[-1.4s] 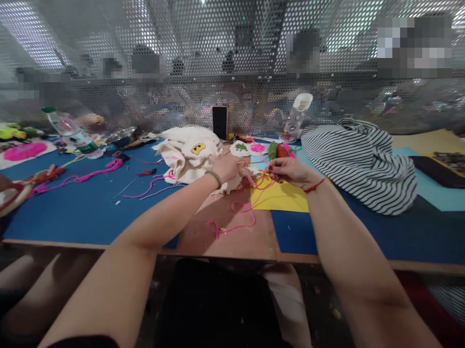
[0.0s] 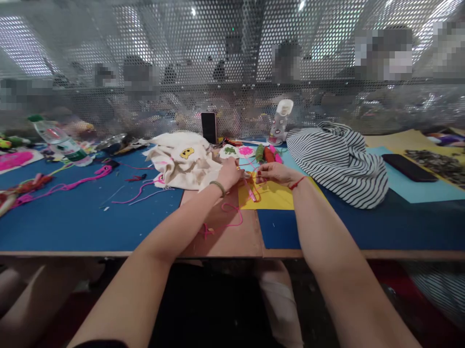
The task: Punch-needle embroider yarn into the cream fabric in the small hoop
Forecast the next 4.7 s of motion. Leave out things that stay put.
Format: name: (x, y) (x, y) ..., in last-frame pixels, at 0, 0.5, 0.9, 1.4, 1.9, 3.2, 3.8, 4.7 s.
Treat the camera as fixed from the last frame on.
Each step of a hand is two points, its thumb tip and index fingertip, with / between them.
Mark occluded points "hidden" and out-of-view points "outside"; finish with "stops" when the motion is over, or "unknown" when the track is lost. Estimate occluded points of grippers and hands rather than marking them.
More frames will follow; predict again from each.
pink punch needle: (251, 192) (243, 160) (242, 145) (218, 130) (209, 153) (223, 170) (223, 172) (227, 178)
left hand: (243, 172)/(241, 170) (246, 155)/(240, 160) (243, 143)/(244, 143) (218, 128)/(218, 126) (205, 151)/(207, 150) (225, 166)/(224, 169) (223, 167)/(222, 169) (230, 172)/(235, 175)
right hand: (257, 175)/(257, 178) (267, 165)/(267, 168) (266, 155)/(265, 157) (268, 150)/(272, 154) (252, 162)/(257, 163) (229, 182)/(237, 188) (228, 186)/(237, 191) (245, 159)/(247, 164)

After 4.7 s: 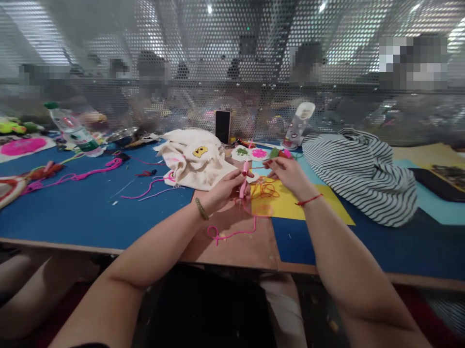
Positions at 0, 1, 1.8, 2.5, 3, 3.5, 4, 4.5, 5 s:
pink punch needle: (243, 181) (256, 182) (258, 181) (257, 180) (258, 181) (257, 181) (257, 183) (257, 184) (255, 180)
thin wire threader: (257, 164) (272, 164) (273, 165) (270, 167) (228, 215) (221, 223) stops
left hand: (247, 174)/(251, 178) (257, 181)/(254, 193) (256, 182)/(257, 194) (255, 181)/(257, 193) (256, 183)/(258, 194) (257, 181)/(257, 192) (258, 183)/(258, 194) (260, 184)/(257, 195) (252, 179)/(256, 189)
right hand: (264, 161)/(263, 167) (285, 148)/(288, 155) (295, 144)/(296, 152) (293, 143)/(289, 154) (274, 155)/(278, 162) (269, 161)/(273, 165) (281, 150)/(281, 158) (282, 148)/(282, 156) (281, 152)/(284, 153)

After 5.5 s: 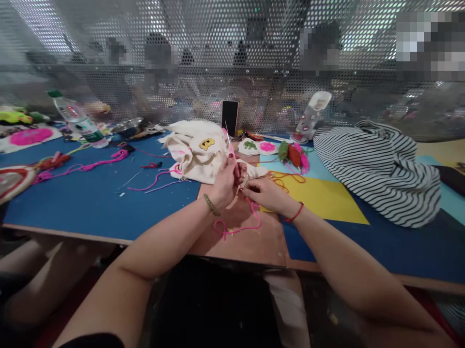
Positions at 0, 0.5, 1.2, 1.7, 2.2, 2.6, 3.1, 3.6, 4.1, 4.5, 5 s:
pink punch needle: (232, 155) (218, 154) (239, 165) (236, 159) (236, 165) (237, 171) (238, 180) (234, 197) (240, 199) (238, 195) (236, 194)
thin wire threader: (238, 189) (269, 114) (289, 132) (266, 127) (270, 123) (247, 137) (277, 154) (260, 168) (276, 172) (306, 181) (306, 185)
left hand: (233, 156)/(239, 160) (217, 147)/(223, 151) (238, 156)/(244, 161) (234, 155)/(236, 151) (234, 156)/(237, 149) (237, 156)/(239, 151) (240, 161)/(242, 156) (244, 180)/(244, 174) (249, 178)/(253, 176) (250, 177)/(249, 176) (250, 177)/(251, 173)
right hand: (241, 194)/(248, 201) (279, 169)/(278, 176) (246, 178)/(249, 177) (247, 184)/(249, 188) (245, 196)/(254, 199) (250, 211)/(256, 213) (277, 148)/(269, 165) (271, 159)/(265, 172) (280, 167)/(265, 173) (284, 173)/(267, 181) (287, 179)/(263, 181)

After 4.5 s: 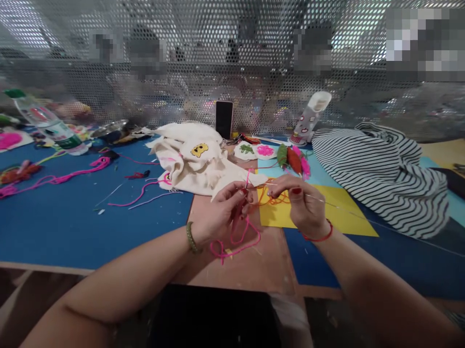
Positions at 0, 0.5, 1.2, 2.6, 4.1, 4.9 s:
pink punch needle: (237, 213) (236, 211) (236, 211) (240, 203) (254, 206) (258, 210)
thin wire threader: (320, 200) (321, 206) (321, 203) (319, 217) (257, 145) (264, 192)
left hand: (250, 191)/(249, 189) (250, 191)/(251, 185) (250, 191)/(252, 186) (249, 192)/(252, 186) (257, 198)/(254, 202) (257, 213)/(258, 217)
right hand: (293, 189)/(271, 197) (297, 198)/(267, 198) (285, 195)/(267, 198) (275, 201)/(264, 206) (258, 192)/(260, 198) (259, 193)/(266, 203)

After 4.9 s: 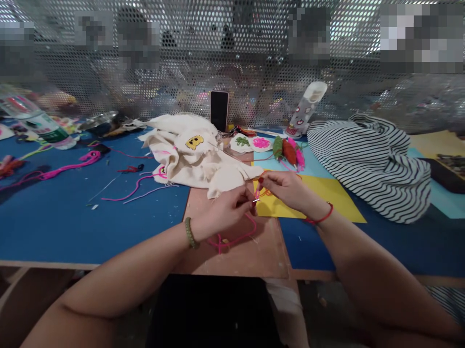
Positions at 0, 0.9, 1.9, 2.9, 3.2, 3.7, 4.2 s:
pink punch needle: (254, 201) (230, 202) (237, 202) (231, 183) (245, 176) (255, 172) (244, 173)
thin wire threader: (259, 184) (284, 157) hidden hidden hidden hidden hidden
left hand: (254, 204)/(254, 208) (246, 183)/(243, 181) (250, 187)/(252, 179) (225, 165)/(228, 160) (232, 169)/(233, 158) (222, 158)/(226, 156) (230, 164)/(231, 165)
right hand: (255, 184)/(262, 194) (315, 151)/(306, 151) (258, 183)/(255, 183) (232, 202)/(233, 199) (250, 184)/(246, 184) (261, 177)/(259, 179) (256, 180)/(252, 183)

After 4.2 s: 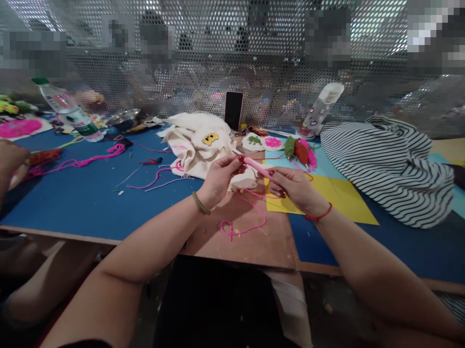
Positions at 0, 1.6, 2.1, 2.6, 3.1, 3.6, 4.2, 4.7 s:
pink punch needle: (256, 167) (213, 133) (233, 147) (237, 152) (257, 166) (222, 140) (241, 151) (271, 169)
pink yarn strand: (247, 227) (285, 177) (314, 181) (291, 167) (297, 188) (308, 193) (312, 177) (316, 171)
left hand: (244, 158)/(245, 159) (191, 131)/(190, 128) (214, 146)/(213, 144) (218, 149)/(214, 149) (232, 161)/(231, 159) (204, 144)/(204, 142) (221, 152)/(221, 151) (249, 165)/(249, 164)
right hand: (269, 173)/(264, 177) (347, 152)/(345, 152) (273, 190)/(258, 198) (275, 167)/(264, 174) (254, 185)/(254, 180) (335, 143)/(333, 160) (308, 156)/(311, 133) (268, 167)/(258, 163)

